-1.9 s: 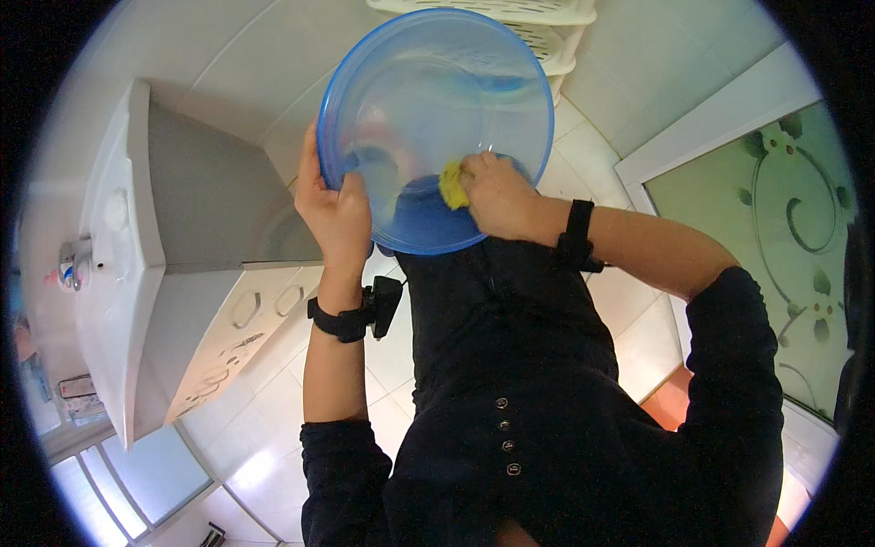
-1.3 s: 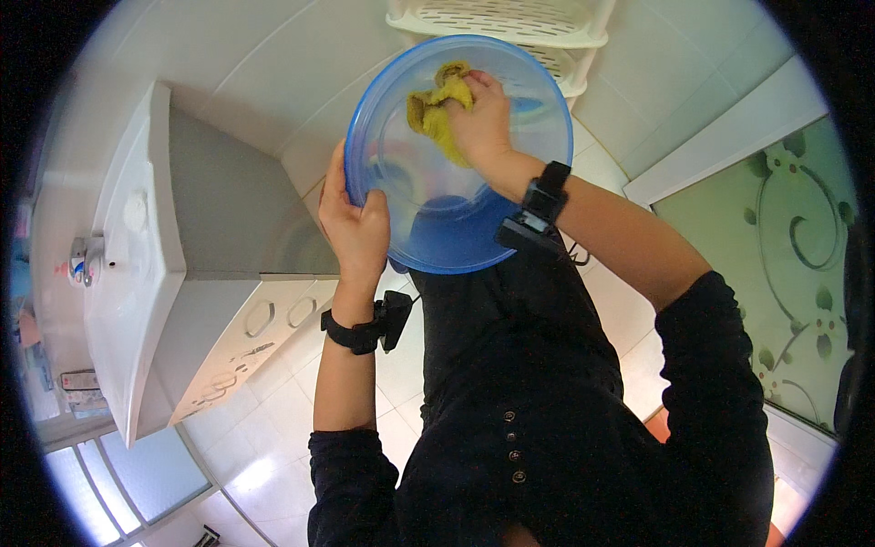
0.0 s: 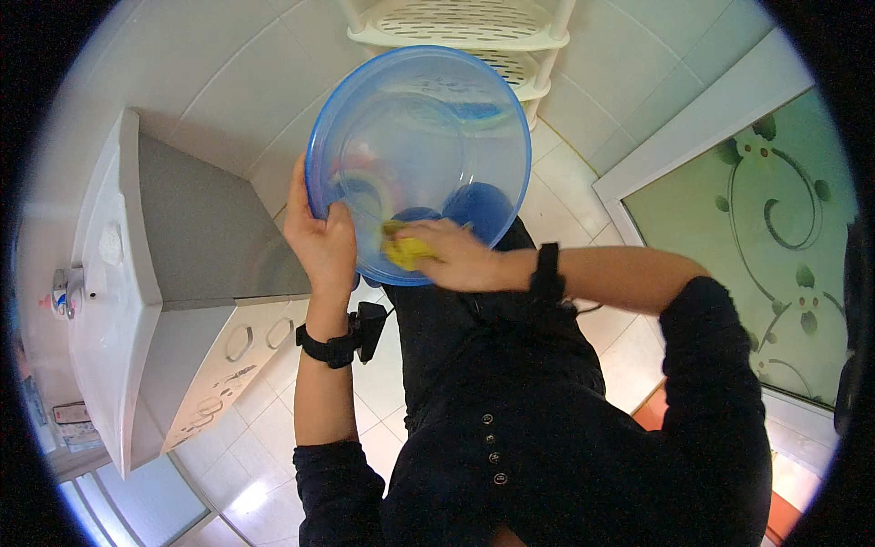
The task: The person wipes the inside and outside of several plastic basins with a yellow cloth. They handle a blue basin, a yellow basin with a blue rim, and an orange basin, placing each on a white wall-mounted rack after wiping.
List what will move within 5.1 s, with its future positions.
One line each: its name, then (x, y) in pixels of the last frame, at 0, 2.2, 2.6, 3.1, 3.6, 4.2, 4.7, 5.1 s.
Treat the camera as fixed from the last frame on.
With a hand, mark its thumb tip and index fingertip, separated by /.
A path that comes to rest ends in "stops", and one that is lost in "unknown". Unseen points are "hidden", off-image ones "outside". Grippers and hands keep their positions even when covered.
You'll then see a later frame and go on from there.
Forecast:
translucent blue plastic basin: (418, 164) (419, 166) (425, 130) (318, 107) (271, 90) (363, 136) (381, 177) (378, 164)
yellow cloth: (405, 246) (530, 105) (546, 153) (412, 175) (373, 206) (338, 199) (373, 51) (387, 42)
left hand: (332, 205)/(307, 152) (327, 194)/(308, 148) (345, 175)/(296, 139) (283, 129)/(310, 88) (231, 183)/(283, 97) (269, 194)/(340, 155) (308, 230)/(370, 178) (271, 212)/(369, 169)
right hand: (418, 263)/(397, 239) (507, 134)/(514, 123) (524, 156)/(527, 152) (429, 190)/(428, 158) (413, 197)/(386, 186) (387, 222)/(349, 214) (368, 50)/(359, 50) (396, 52)/(379, 44)

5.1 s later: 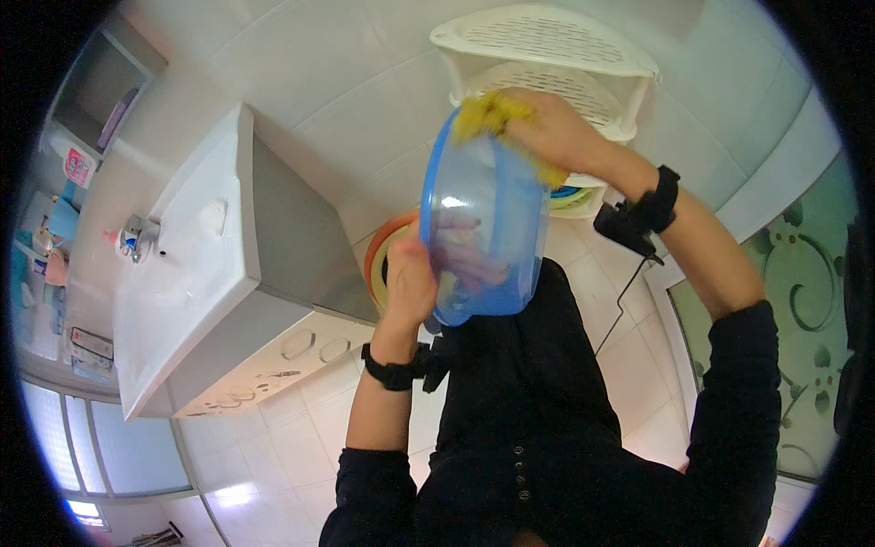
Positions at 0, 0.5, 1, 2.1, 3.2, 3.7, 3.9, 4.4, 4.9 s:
translucent blue plastic basin: (484, 222) (447, 172) (436, 196) (463, 202) (511, 213) (523, 220) (518, 211) (493, 141) (439, 136)
yellow cloth: (498, 126) (431, 239) (494, 175) (571, 144) (542, 120) (619, 159) (621, 191) (580, 205) (577, 139)
left hand: (405, 234)/(472, 224) (349, 209)/(389, 193) (351, 227)/(377, 208) (358, 230)/(381, 212) (493, 284)/(481, 284) (509, 318)/(503, 313) (509, 296)/(509, 289) (479, 231)/(444, 201) (434, 240)/(412, 207)
right hand: (504, 136)/(490, 125) (470, 257)/(442, 234) (499, 195)/(485, 159) (569, 138)/(555, 127) (521, 121)/(510, 114) (595, 137)/(575, 141) (595, 189)/(590, 180) (566, 186)/(567, 178) (563, 135)/(585, 130)

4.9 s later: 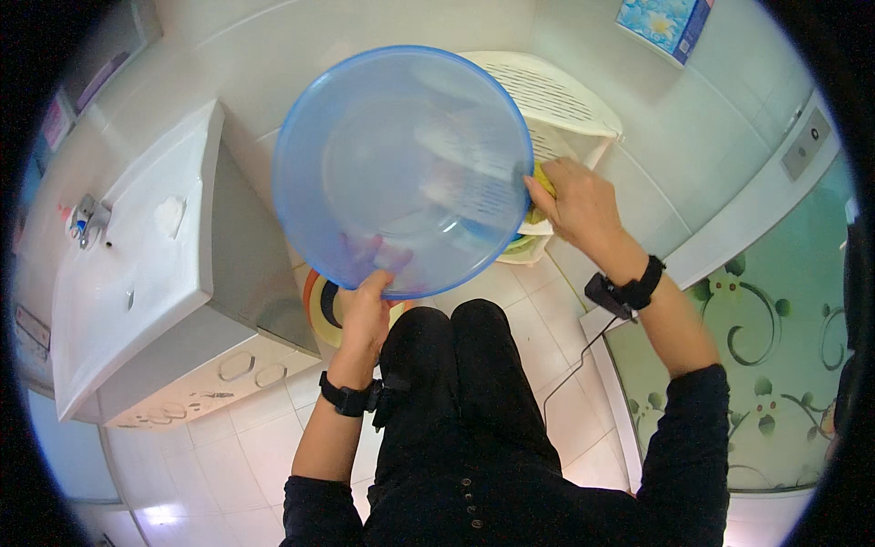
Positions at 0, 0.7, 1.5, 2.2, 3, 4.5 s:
translucent blue plastic basin: (403, 171) (453, 217) (499, 226) (530, 301) (535, 315) (535, 315)
yellow cloth: (540, 191) (498, 231) (575, 299) (556, 353) (550, 363) (516, 264)
yellow basin with navy ring and ears: (334, 308) (334, 308) (334, 308) (359, 299) (360, 296) (441, 266)
left hand: (388, 275)/(368, 238) (410, 302)/(387, 257) (472, 272)/(466, 261) (347, 330)/(344, 334) (345, 317)/(353, 318) (403, 320)/(393, 309)
right hand: (528, 186)/(548, 183) (504, 249)/(494, 217) (578, 261)/(555, 268) (558, 327)/(543, 343) (548, 352)/(539, 364) (519, 281)/(514, 260)

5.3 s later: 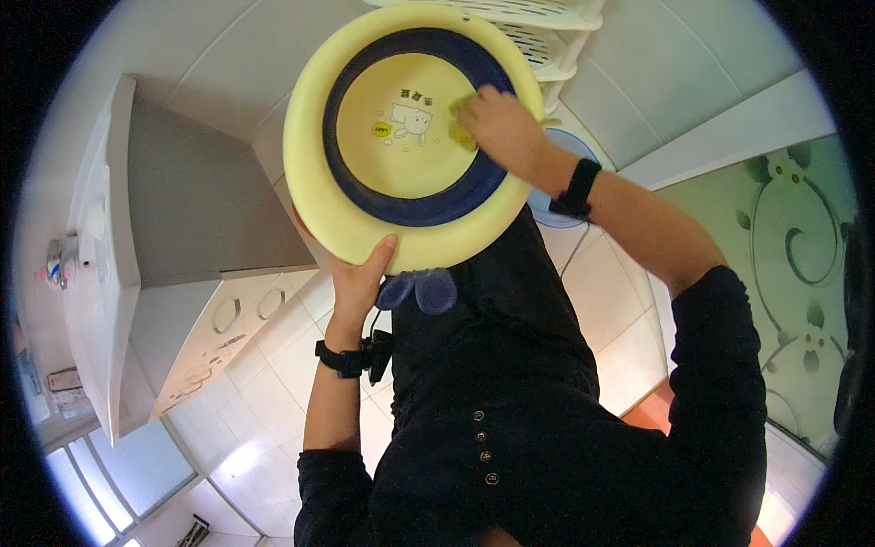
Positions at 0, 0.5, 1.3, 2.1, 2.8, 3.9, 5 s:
yellow cloth: (463, 123) (435, 186) (399, 228) (479, 208) (421, 288) (434, 284) (494, 219)
yellow basin with navy ring and ears: (413, 137) (404, 140) (395, 144) (385, 150) (415, 155) (394, 154) (416, 156)
left hand: (391, 237)/(378, 220) (390, 244)/(375, 226) (380, 234)/(371, 218) (386, 215)/(380, 201) (353, 173)/(362, 173) (364, 191)/(373, 188) (333, 169)/(342, 169)
right hand: (473, 133)/(465, 123) (456, 188)/(435, 177) (422, 244)/(390, 225) (514, 217)/(478, 197) (448, 296)/(420, 277) (451, 274)/(428, 264) (510, 232)/(493, 190)

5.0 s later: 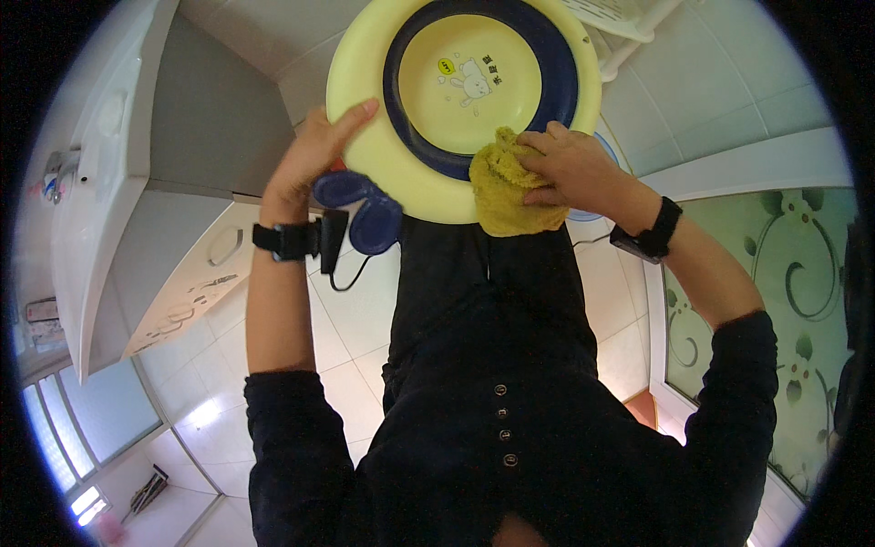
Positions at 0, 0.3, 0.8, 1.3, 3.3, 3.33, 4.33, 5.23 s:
yellow cloth: (511, 187) (503, 194) (463, 187) (552, 112) (457, 146) (445, 147) (464, 168) (507, 167)
yellow basin with navy ring and ears: (465, 96) (469, 90) (480, 78) (465, 80) (468, 78) (469, 78) (468, 87) (465, 85)
left hand: (370, 105)/(374, 112) (316, 141)/(354, 130) (416, 150)/(404, 131) (393, 94)/(382, 88) (396, 111)/(383, 98) (394, 112)/(382, 99) (386, 115)/(372, 103) (386, 117)/(374, 106)
right hand: (526, 202)/(515, 161) (512, 207)/(505, 168) (461, 194)/(463, 155) (563, 121)/(555, 96) (470, 157)/(468, 136) (452, 156)/(451, 136) (466, 182)/(462, 154) (507, 185)/(501, 167)

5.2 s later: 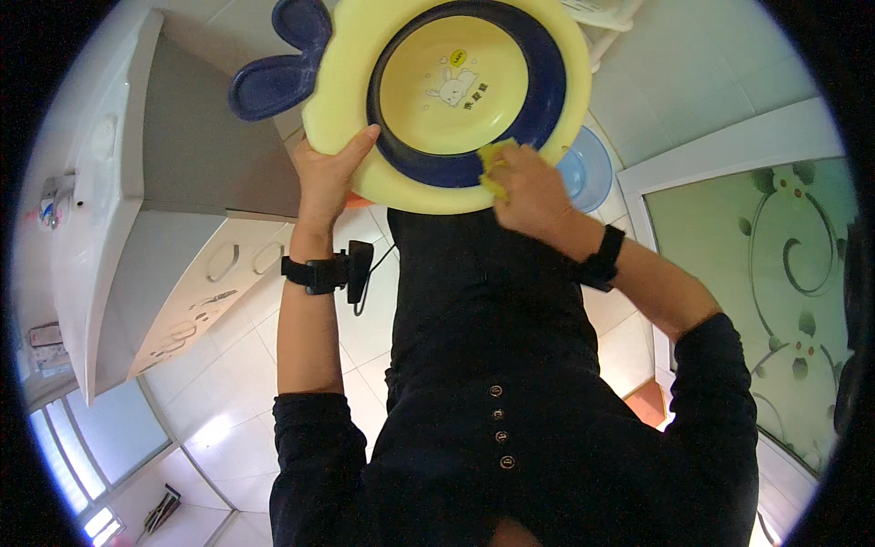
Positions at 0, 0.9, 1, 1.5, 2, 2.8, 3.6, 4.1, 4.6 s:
yellow cloth: (495, 167) (561, 128) (587, 108) (530, 191) (456, 205) (421, 214) (504, 203) (464, 219) (509, 211)
yellow basin with navy ring and ears: (447, 89) (452, 72) (471, 76) (468, 111) (469, 121) (478, 120) (490, 122) (482, 121) (489, 106)
left hand: (372, 127)/(360, 115) (347, 66)/(353, 65) (340, 45)/(353, 47) (327, 36)/(354, 43) (390, 169)/(361, 163) (383, 119)/(355, 105) (396, 110)/(365, 91) (391, 96)/(366, 83) (361, 120)/(358, 99)
right hand: (496, 185)/(489, 167) (573, 152)/(549, 127) (586, 132)/(564, 100) (544, 229)/(519, 188) (447, 219)/(440, 176) (413, 193)/(416, 177) (520, 207)/(508, 183) (481, 219)/(468, 206) (520, 241)/(503, 192)

